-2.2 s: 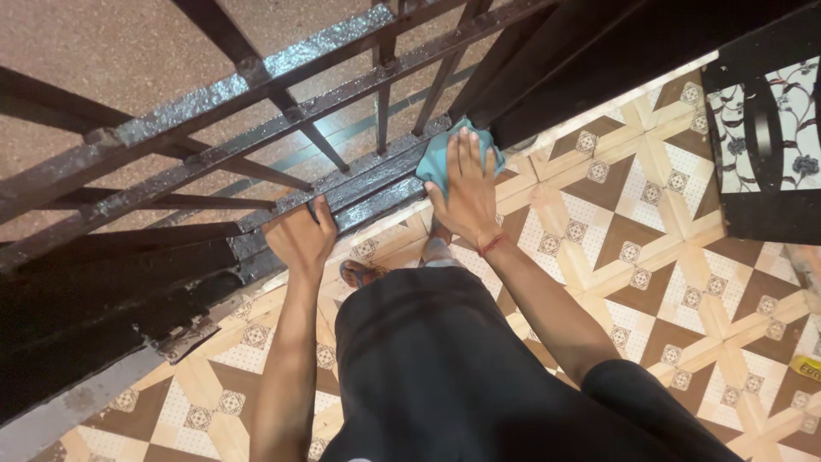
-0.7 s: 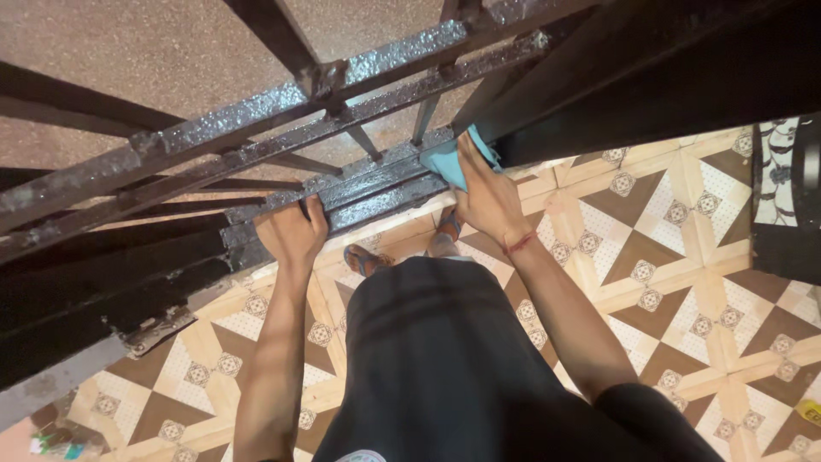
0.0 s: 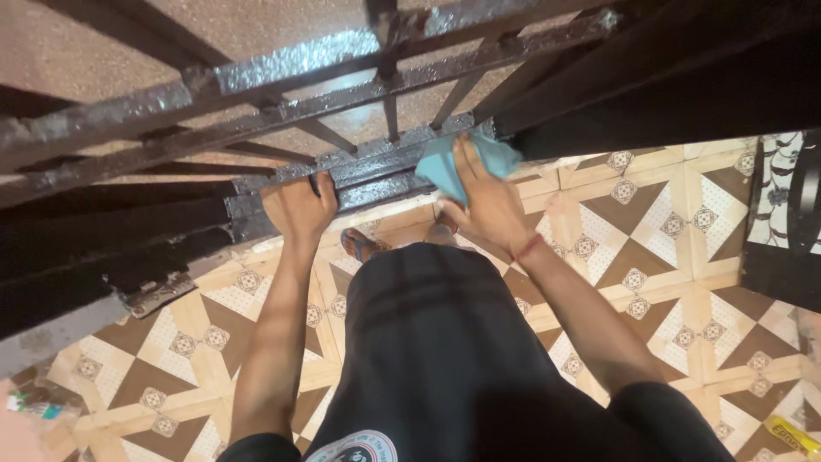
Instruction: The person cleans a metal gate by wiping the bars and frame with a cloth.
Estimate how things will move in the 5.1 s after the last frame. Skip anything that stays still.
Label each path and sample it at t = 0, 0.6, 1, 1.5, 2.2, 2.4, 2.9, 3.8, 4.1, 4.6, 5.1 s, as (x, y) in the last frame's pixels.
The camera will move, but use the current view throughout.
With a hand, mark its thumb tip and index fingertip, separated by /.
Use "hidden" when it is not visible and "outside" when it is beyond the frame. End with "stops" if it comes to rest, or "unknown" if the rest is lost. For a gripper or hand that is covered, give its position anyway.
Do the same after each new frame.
light blue cloth: (462, 162) (455, 158) (453, 162) (449, 150) (443, 149) (444, 152) (452, 150) (477, 157) (430, 177) (452, 171) (421, 169)
right hand: (445, 201)/(462, 142) (424, 205)/(449, 134) (422, 207)/(454, 139) (420, 220)/(447, 159) (379, 193)/(381, 145) (376, 186)/(378, 130) (411, 176)/(411, 137) (456, 192)/(457, 169) (415, 214)/(402, 183) (441, 208)/(422, 182) (432, 200)/(421, 179)

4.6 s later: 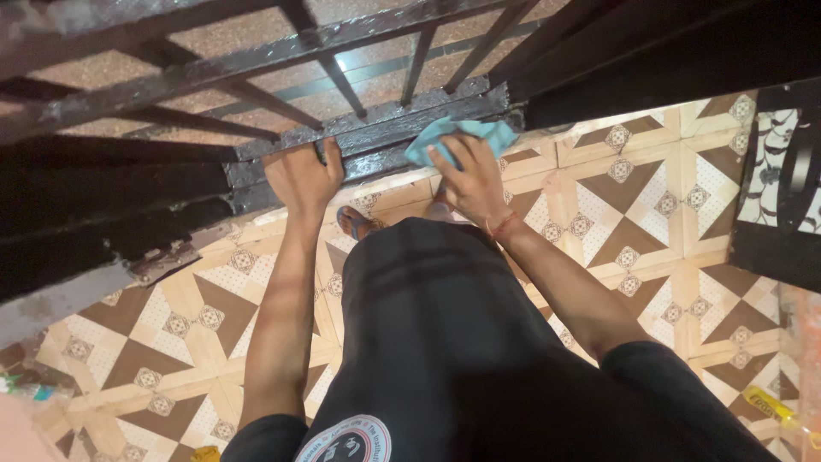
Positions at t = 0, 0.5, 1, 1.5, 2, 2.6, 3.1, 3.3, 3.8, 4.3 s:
light blue cloth: (459, 140) (430, 134) (384, 101) (371, 150) (394, 147) (345, 157) (367, 155) (322, 169) (274, 191) (338, 187)
left hand: (329, 140)/(315, 130) (325, 136)/(310, 123) (325, 140)/(308, 127) (361, 174)/(319, 146) (405, 143)/(374, 105) (372, 135)/(331, 111) (400, 153)/(354, 109) (350, 165)/(310, 135) (288, 211)/(273, 192) (337, 216)/(328, 189)
right hand: (446, 179)/(428, 150) (441, 168)/(430, 144) (357, 158)/(360, 103) (410, 174)/(408, 153) (447, 70)/(461, 69) (444, 65)/(461, 88) (440, 75)/(458, 94) (441, 72)/(457, 92) (446, 61)/(458, 80) (445, 58)/(461, 84)

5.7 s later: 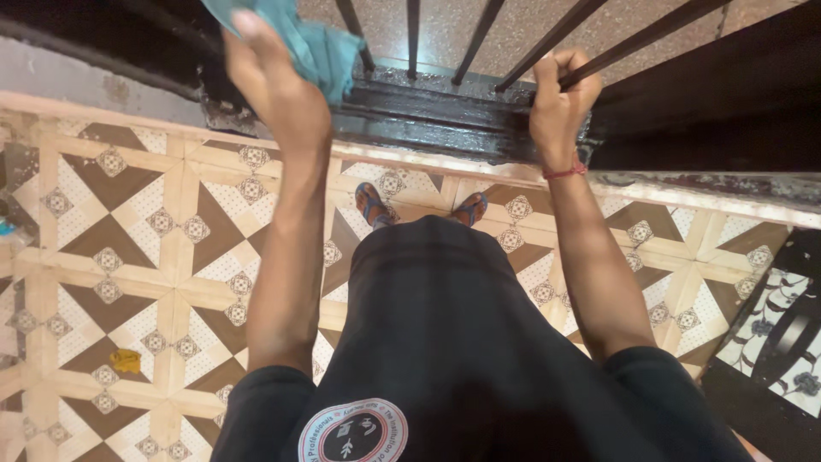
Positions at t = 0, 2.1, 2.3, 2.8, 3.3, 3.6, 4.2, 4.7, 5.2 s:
light blue cloth: (305, 41) (389, 27) (390, 52) (423, 73) (461, 45) (436, 19) (453, 85) (537, 6) (472, 66)
left hand: (241, 26)/(282, 23) outside (383, 24)/outside (425, 74)/(408, 30) outside (440, 13)/outside (461, 104)/(457, 46) (523, 19)/(531, 11) (458, 95)/(471, 48)

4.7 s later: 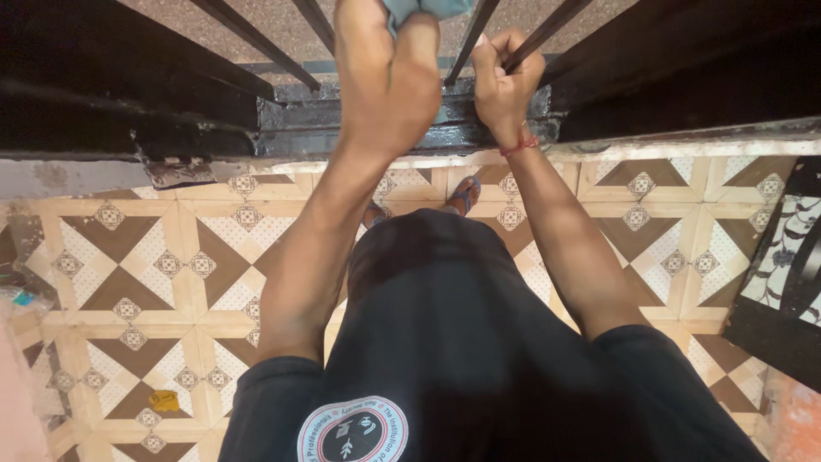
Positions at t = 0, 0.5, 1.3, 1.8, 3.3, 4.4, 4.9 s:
light blue cloth: (423, 10) (407, 68) (470, 24) (448, 63) (469, 176) (506, 66) (501, 69)
left hand: (415, 25)/(418, 17) (401, 99)/(400, 51) (458, 36)/(465, 4) (443, 80)/(455, 30) (414, 163)/(445, 157) (392, 95)/(388, 85) (393, 65)/(370, 25)
right hand: (479, 38)/(488, 69) (475, 39)/(489, 69) (473, 58)/(479, 75) (472, 51)/(469, 55) (486, 153)/(492, 158) (492, 98)/(506, 82) (490, 51)/(500, 55)

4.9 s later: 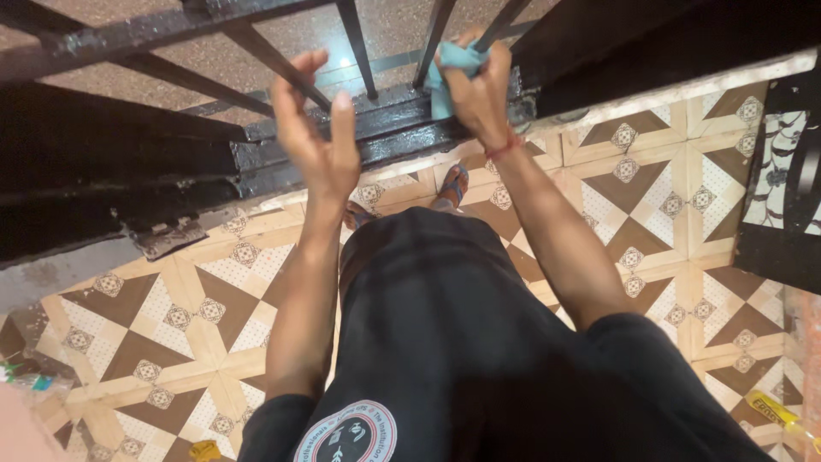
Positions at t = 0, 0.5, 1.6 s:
light blue cloth: (457, 69) (470, 30) (516, 94)
left hand: (341, 98)/(309, 63) (328, 48)/(321, 93) (329, 48)/(322, 87)
right hand: (442, 54)/(453, 55) outside/(536, 2) (520, 101)/(515, 90)

